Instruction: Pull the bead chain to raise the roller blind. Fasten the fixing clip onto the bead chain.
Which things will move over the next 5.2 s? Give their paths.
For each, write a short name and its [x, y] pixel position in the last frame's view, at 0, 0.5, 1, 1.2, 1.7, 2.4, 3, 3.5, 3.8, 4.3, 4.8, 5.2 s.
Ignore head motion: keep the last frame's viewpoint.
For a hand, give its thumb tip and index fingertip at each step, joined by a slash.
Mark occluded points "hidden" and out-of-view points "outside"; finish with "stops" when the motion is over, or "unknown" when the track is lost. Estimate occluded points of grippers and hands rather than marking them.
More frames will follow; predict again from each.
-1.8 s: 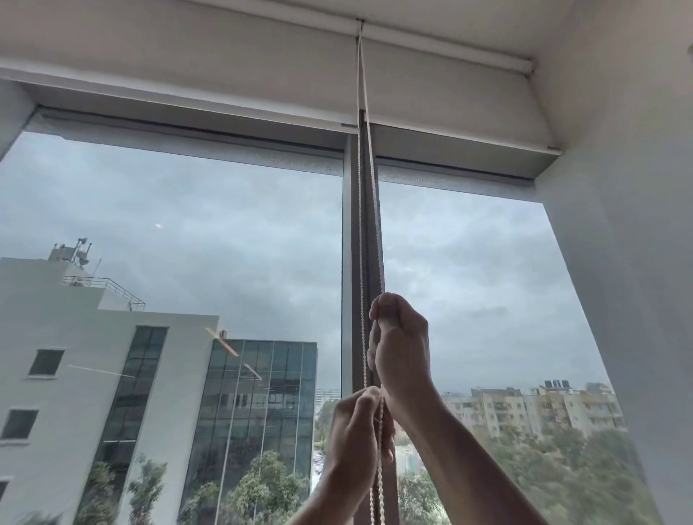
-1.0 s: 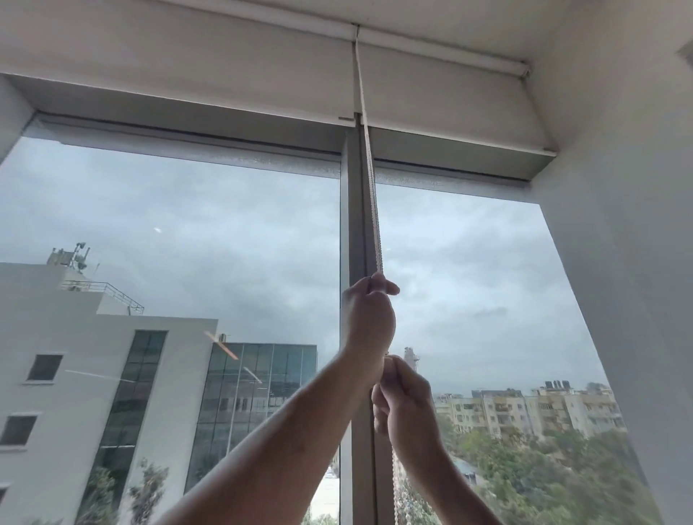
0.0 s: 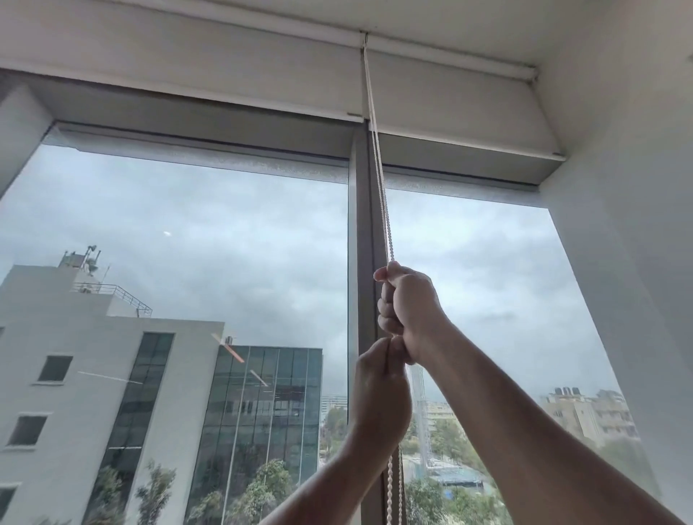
white bead chain: [390, 251] [398, 315] [400, 461] [403, 519] outside outside outside outside outside outside outside outside
wide grey roller blind: [193, 56] [213, 84] hidden hidden hidden hidden hidden hidden hidden hidden hidden hidden
left hand: [394, 341]/[404, 374] [405, 410]/[419, 446] outside outside outside outside outside outside outside outside outside outside
right hand: [390, 273]/[376, 279] [394, 342]/[376, 340] [398, 492]/[392, 489] outside outside outside outside outside outside outside outside outside

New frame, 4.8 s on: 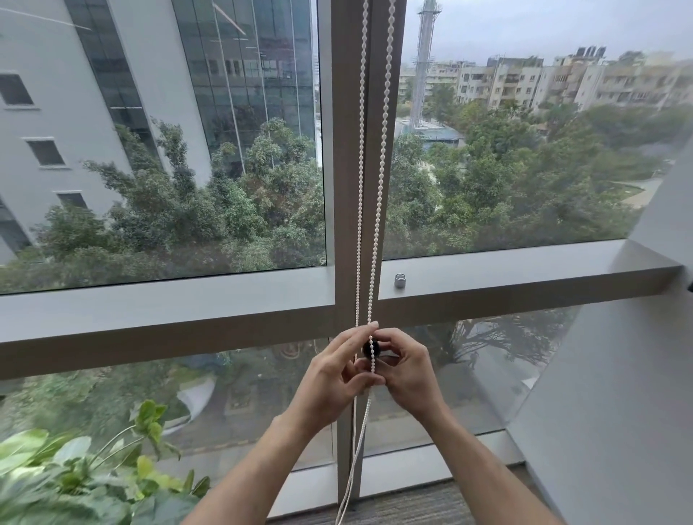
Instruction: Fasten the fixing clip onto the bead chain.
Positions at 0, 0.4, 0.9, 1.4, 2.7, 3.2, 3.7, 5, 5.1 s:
black clip body: [371, 349] [365, 351] [358, 348] [360, 341] [362, 338] [354, 345] [354, 348] [350, 362] [350, 364]
small grey clip cap: [400, 280] [400, 280] [400, 280] [400, 280] [388, 312] [382, 325] [370, 331] stops
left hand: [380, 373]/[377, 322] [380, 375]/[373, 326] [373, 356]/[369, 321] [369, 357]/[370, 322] [372, 356]/[370, 316] [375, 354]/[369, 314] [377, 355]/[375, 313] [377, 361]/[376, 339] [376, 360]/[377, 339]
right hand: [360, 358]/[364, 338] [353, 359]/[364, 338] [362, 358]/[377, 336] [396, 307]/[402, 300] [377, 319]/[382, 305] [387, 332]/[373, 301] [375, 340]/[364, 315] [380, 334]/[359, 316] [383, 333]/[357, 317]

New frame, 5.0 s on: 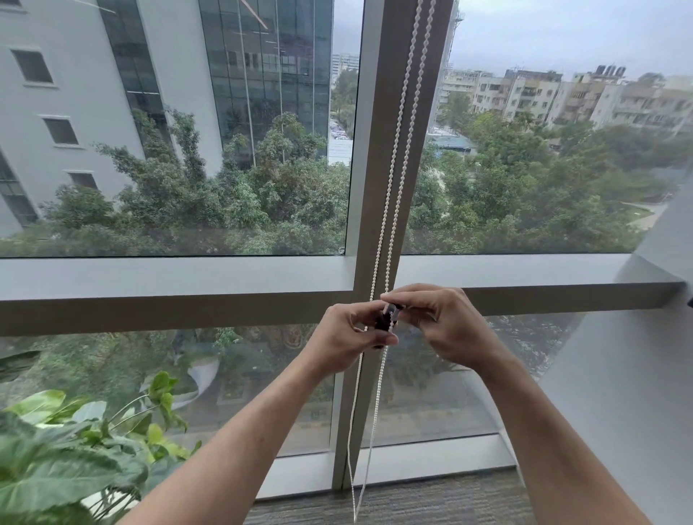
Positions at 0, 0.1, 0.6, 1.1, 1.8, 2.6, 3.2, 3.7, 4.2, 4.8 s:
white bead chain: [388, 271] [387, 271] [390, 265] [400, 264] [396, 267] [390, 272] [403, 281] [373, 303] [363, 336] [366, 380]
black clip body: [382, 327] [382, 329] [384, 329] [385, 332] [389, 336] [389, 336] [386, 343] [376, 377] [374, 435] [376, 507]
small grey clip cap: [391, 312] [390, 311] [387, 308] [389, 312] [395, 311] [389, 311] [381, 329] [364, 371] [360, 428] [367, 496]
left hand: [397, 338]/[396, 319] [395, 337]/[397, 319] [392, 335]/[397, 318] [393, 336]/[399, 322] [404, 338]/[400, 287] [396, 339]/[389, 319] [393, 353]/[394, 332] [370, 352]/[371, 349] [356, 382]/[356, 377] [364, 427]/[363, 422]
right hand: [401, 313]/[383, 295] [404, 313]/[382, 296] [403, 306]/[380, 295] [402, 308]/[381, 298] [399, 312]/[391, 299] [399, 310]/[400, 288] [390, 344]/[377, 326] [373, 387]/[369, 369] [366, 445]/[361, 428] [369, 517]/[373, 502]

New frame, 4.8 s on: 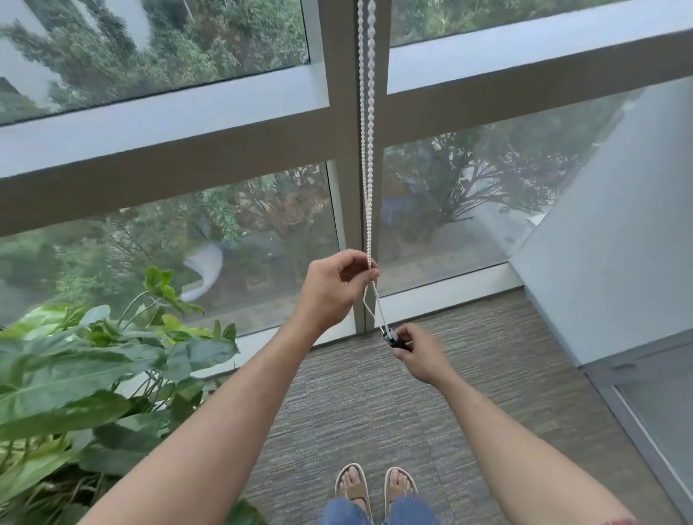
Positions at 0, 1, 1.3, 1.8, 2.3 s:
white bead chain: [369, 222] [382, 303] [380, 312] [385, 298] [379, 200]
black clip body: [398, 343] [391, 372] [384, 376] [379, 371] [379, 371]
small grey clip cap: [389, 336] [387, 367] [382, 372] stops
left hand: [375, 274]/[373, 269] [388, 326]/[388, 322] [384, 330]/[385, 325] [389, 332]/[388, 332] [394, 278]/[390, 271]
right hand: [393, 352]/[395, 339] [387, 378]/[388, 370] [379, 383]/[382, 374] [384, 370]/[389, 350] [401, 277]/[401, 241]

